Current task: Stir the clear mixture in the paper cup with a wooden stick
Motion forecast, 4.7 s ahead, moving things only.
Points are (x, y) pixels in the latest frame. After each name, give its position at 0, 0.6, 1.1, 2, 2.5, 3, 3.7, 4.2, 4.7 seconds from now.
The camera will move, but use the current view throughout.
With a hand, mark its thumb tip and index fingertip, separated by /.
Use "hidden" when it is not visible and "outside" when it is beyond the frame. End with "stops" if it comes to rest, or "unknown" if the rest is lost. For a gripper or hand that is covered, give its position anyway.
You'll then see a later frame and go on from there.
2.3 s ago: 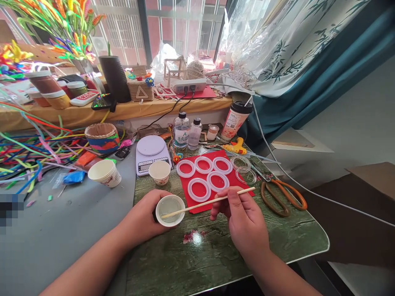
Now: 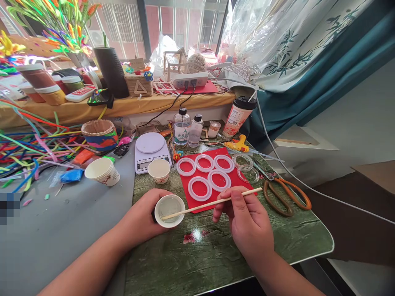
wooden stirring stick: (212, 204) (214, 204) (212, 203) (211, 204) (208, 204) (240, 194) (248, 200) (249, 200) (214, 194)
right hand: (235, 190)/(223, 198) (238, 191)/(225, 200) (236, 188)/(226, 197) (233, 183)/(226, 194) (229, 181)/(226, 194) (262, 179)/(253, 191) (269, 192)/(259, 198) (266, 190)/(262, 198) (206, 193)/(218, 210)

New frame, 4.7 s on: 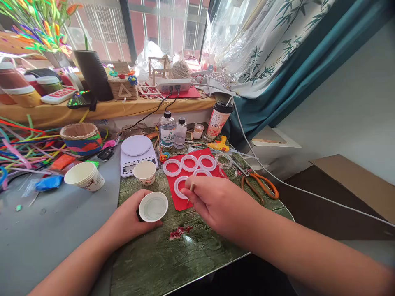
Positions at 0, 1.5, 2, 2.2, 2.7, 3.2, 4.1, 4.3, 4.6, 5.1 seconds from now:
white paper cup with clear mixture: (153, 207) (156, 211) (159, 213) (160, 212) (155, 202) stops
wooden stirring stick: (191, 189) (223, 184) (190, 204) (185, 204) (175, 201) (171, 202) (168, 199) (165, 197) stops
left hand: (161, 219)/(156, 200) (159, 221)/(159, 200) (160, 221)/(164, 203) (159, 220)/(164, 202) (157, 213)/(160, 193) stops
right hand: (185, 189)/(195, 203) (243, 170)/(242, 178) (191, 205)/(183, 212) (184, 202)/(179, 214) (174, 197)/(174, 207) (170, 196)/(174, 204) (161, 190)/(172, 199) (161, 190)/(171, 200) (161, 188)/(170, 198) (159, 192)/(168, 199)

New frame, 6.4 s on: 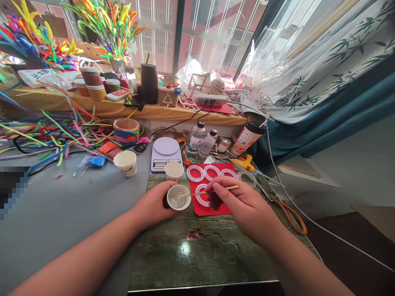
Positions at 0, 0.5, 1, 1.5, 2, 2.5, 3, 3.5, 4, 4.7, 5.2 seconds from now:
left hand: (180, 211)/(182, 190) (179, 210)/(181, 190) (181, 213)/(182, 192) (180, 212)/(181, 191) (180, 212)/(181, 190) (180, 212)/(181, 191) (180, 213)/(182, 191) (180, 212)/(176, 191) (182, 215)/(180, 197) stops

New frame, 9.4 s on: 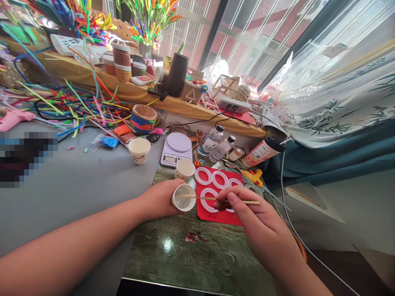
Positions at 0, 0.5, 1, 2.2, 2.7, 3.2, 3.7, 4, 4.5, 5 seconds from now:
wooden stirring stick: (220, 199) (224, 196) (226, 196) (226, 215) (224, 211) (236, 218) (224, 216) (225, 212) (235, 206) (233, 215)
right hand: (229, 188)/(218, 198) (231, 190)/(220, 199) (231, 188)/(220, 201) (231, 207)/(218, 219) (231, 208)/(220, 221) (236, 209)/(226, 225) (229, 208)/(222, 229) (234, 205)/(222, 222) (240, 200)/(224, 211) (251, 208)/(231, 218)

